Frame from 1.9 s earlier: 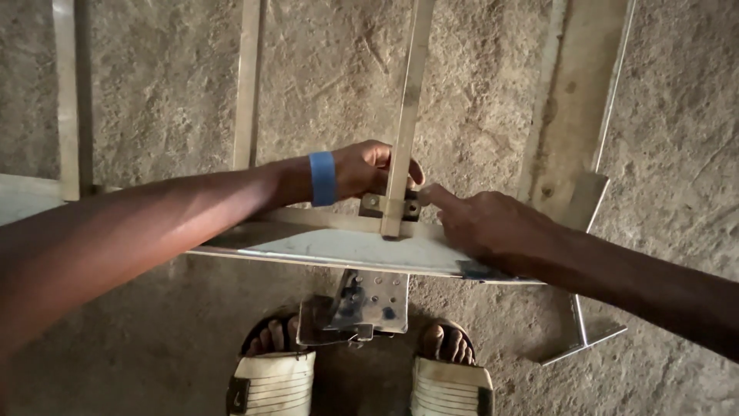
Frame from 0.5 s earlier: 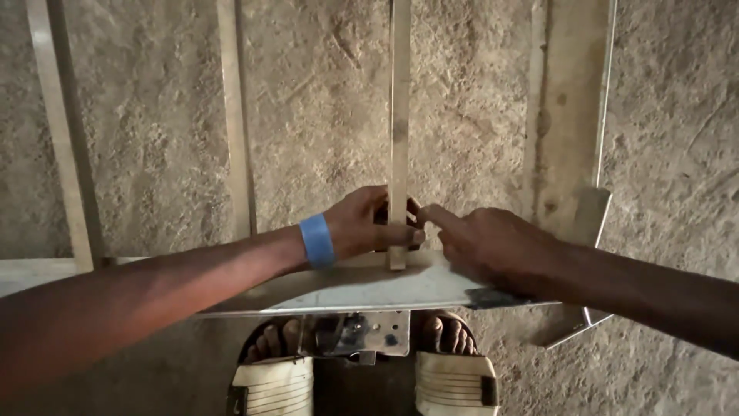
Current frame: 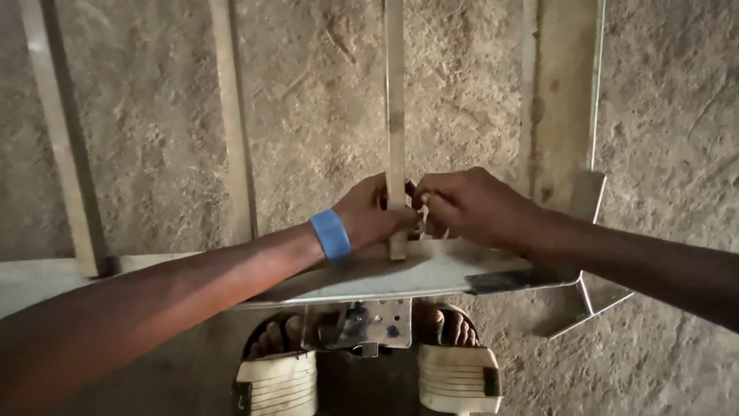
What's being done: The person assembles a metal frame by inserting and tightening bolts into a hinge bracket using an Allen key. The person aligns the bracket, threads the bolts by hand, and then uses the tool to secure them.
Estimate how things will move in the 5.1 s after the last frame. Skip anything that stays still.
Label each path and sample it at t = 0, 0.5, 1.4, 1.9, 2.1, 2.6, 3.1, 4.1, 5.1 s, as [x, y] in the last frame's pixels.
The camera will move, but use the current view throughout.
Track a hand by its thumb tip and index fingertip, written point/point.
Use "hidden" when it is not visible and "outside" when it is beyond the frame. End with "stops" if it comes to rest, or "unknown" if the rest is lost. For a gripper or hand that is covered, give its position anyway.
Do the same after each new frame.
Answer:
small two-hole metal bracket plate: [400, 218] [403, 220] [405, 225] [409, 227] [411, 228] [411, 229] [417, 229] [413, 229] [363, 201]
small metal bolt: [424, 210] [421, 223] [423, 226] [425, 230] [426, 229] [429, 234] [436, 234] [429, 232] hidden
left hand: [416, 218]/[418, 199] [420, 223]/[417, 204] [411, 229]/[418, 212] [415, 239]/[422, 216] [419, 239]/[422, 216] [420, 242]/[424, 219] [425, 241]/[426, 222] [422, 237]/[426, 216] [366, 209]/[370, 189]
right hand: [426, 205]/[421, 211] [423, 217]/[419, 223] [445, 231]/[447, 228] [431, 244]/[434, 236] [431, 241]/[426, 228] [431, 244]/[434, 240] [433, 244]/[433, 236] [425, 247]/[435, 239] [407, 247]/[414, 250]

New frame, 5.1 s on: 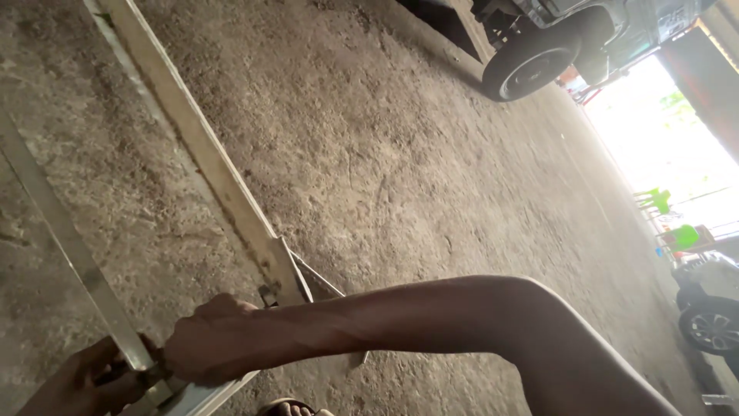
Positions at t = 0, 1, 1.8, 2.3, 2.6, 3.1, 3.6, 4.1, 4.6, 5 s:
small two-hole metal bracket plate: [141, 367] [173, 358] [178, 359] [176, 361] [176, 359] [173, 357] stops
left hand: [148, 371]/[144, 350] [188, 364]/[190, 345] [193, 361]/[193, 345] [190, 362]/[193, 346] [191, 360]/[192, 345] [191, 360]/[189, 346] [187, 363]/[187, 346] stops
right hand: [197, 369]/[207, 366] [192, 355]/[209, 344] [210, 358]/[212, 339] [190, 361]/[199, 350] [188, 360]/[199, 345] [197, 358]/[214, 339] [194, 353]/[211, 340] [191, 358]/[214, 347] [198, 346]/[219, 347] [203, 348]/[217, 335]

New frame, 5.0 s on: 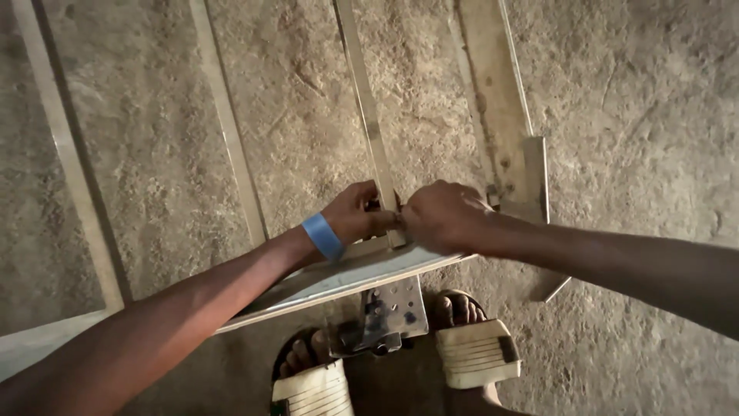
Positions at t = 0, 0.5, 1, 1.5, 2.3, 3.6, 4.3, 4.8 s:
small two-hole metal bracket plate: [386, 210] [387, 208] [386, 207] [386, 205] [379, 216] [383, 228] stops
small metal bolt: hidden hidden hidden [400, 206] hidden [412, 226] stops
left hand: [399, 220]/[401, 210] [399, 217]/[402, 207] [399, 218]/[401, 207] [397, 215]/[398, 206] [376, 189]/[382, 202] [378, 384]/[365, 362] [412, 346]/[396, 348] [397, 343]/[382, 343]
right hand: [411, 220]/[423, 216] [405, 221]/[420, 217] [411, 215]/[414, 210] [404, 214]/[419, 219] [399, 220]/[408, 211] [453, 308]/[439, 257] [441, 313]/[449, 272] [433, 257]/[423, 249]

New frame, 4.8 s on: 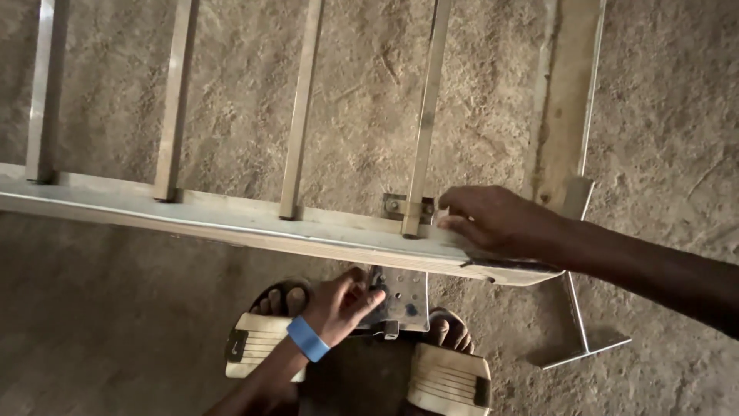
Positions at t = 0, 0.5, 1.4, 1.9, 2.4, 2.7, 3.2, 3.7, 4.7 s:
T-handle metal wrench: [578, 318] [578, 318] [569, 293] [655, 312] [640, 312] [611, 311] [586, 301] [610, 319] [628, 310]
left hand: [383, 297]/[370, 295] [389, 297]/[373, 290] [392, 333]/[410, 286] [455, 258]/[488, 209] [495, 255]/[594, 243] [471, 262]/[511, 245] [460, 257]/[492, 242] [515, 294]/[537, 279] [570, 295]/[588, 296]
right hand: [443, 223]/[438, 220] [444, 221]/[451, 216] [567, 348]/[580, 333] [637, 364]/[642, 347] unknown

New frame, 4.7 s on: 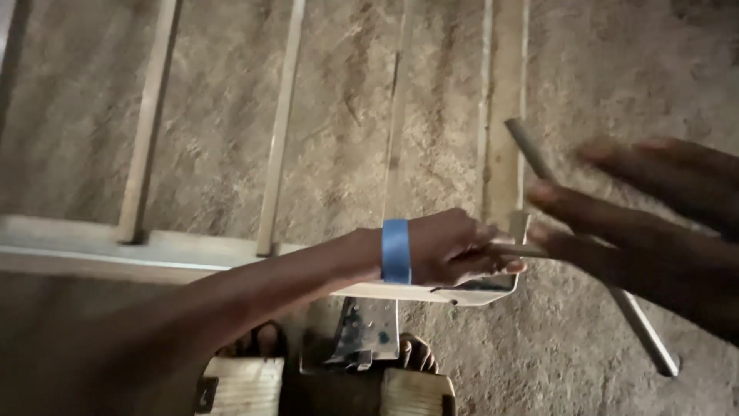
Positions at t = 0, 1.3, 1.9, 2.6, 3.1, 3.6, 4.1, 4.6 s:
T-handle metal wrench: [537, 251] [544, 256] [551, 263] [541, 254] [521, 262] [503, 264] [502, 254] [524, 222]
left hand: [501, 266]/[513, 267] [501, 258]/[482, 274] [498, 267]/[475, 279] [489, 265]/[467, 277] [480, 275]/[466, 278] [463, 284]/[465, 285] [489, 255]/[456, 271] [603, 264]/[592, 161]
right hand: [610, 255]/[548, 247] [584, 263]/[563, 246] [577, 293]/[562, 233] [582, 267]/[585, 268] [569, 311]/[551, 258] [566, 323]/[532, 247] [544, 274]/[549, 249] [569, 226]/[553, 277]

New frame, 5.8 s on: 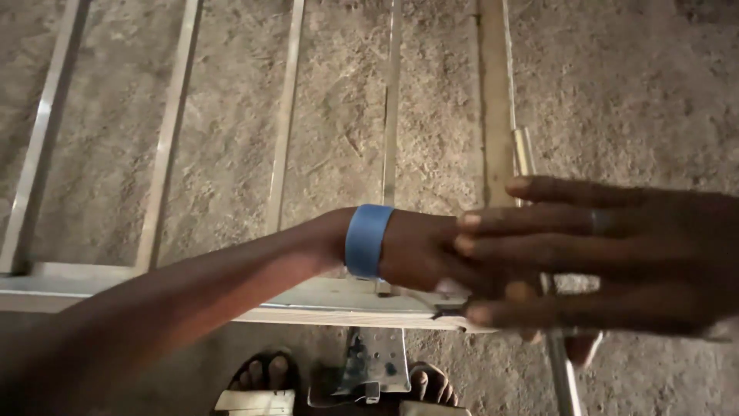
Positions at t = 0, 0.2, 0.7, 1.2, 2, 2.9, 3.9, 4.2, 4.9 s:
T-handle metal wrench: [545, 283] [537, 301] [465, 287] [534, 254] [500, 287] [380, 280] [422, 225] [450, 249] [392, 257]
left hand: [499, 296]/[512, 312] [482, 308]/[489, 326] [540, 301]/[533, 179] [606, 166]/[589, 199] [477, 323]/[497, 322] [445, 276]/[455, 252] [428, 269]/[424, 270] [439, 284]/[450, 279] [442, 303]/[435, 314]
right hand: [557, 344]/[470, 304] [517, 340]/[489, 298] [522, 307]/[504, 312] [522, 241]/[485, 255] [531, 296]/[509, 302] [445, 293]/[415, 260] [446, 330]/[406, 270] [492, 300]/[439, 264] [451, 305]/[368, 260]

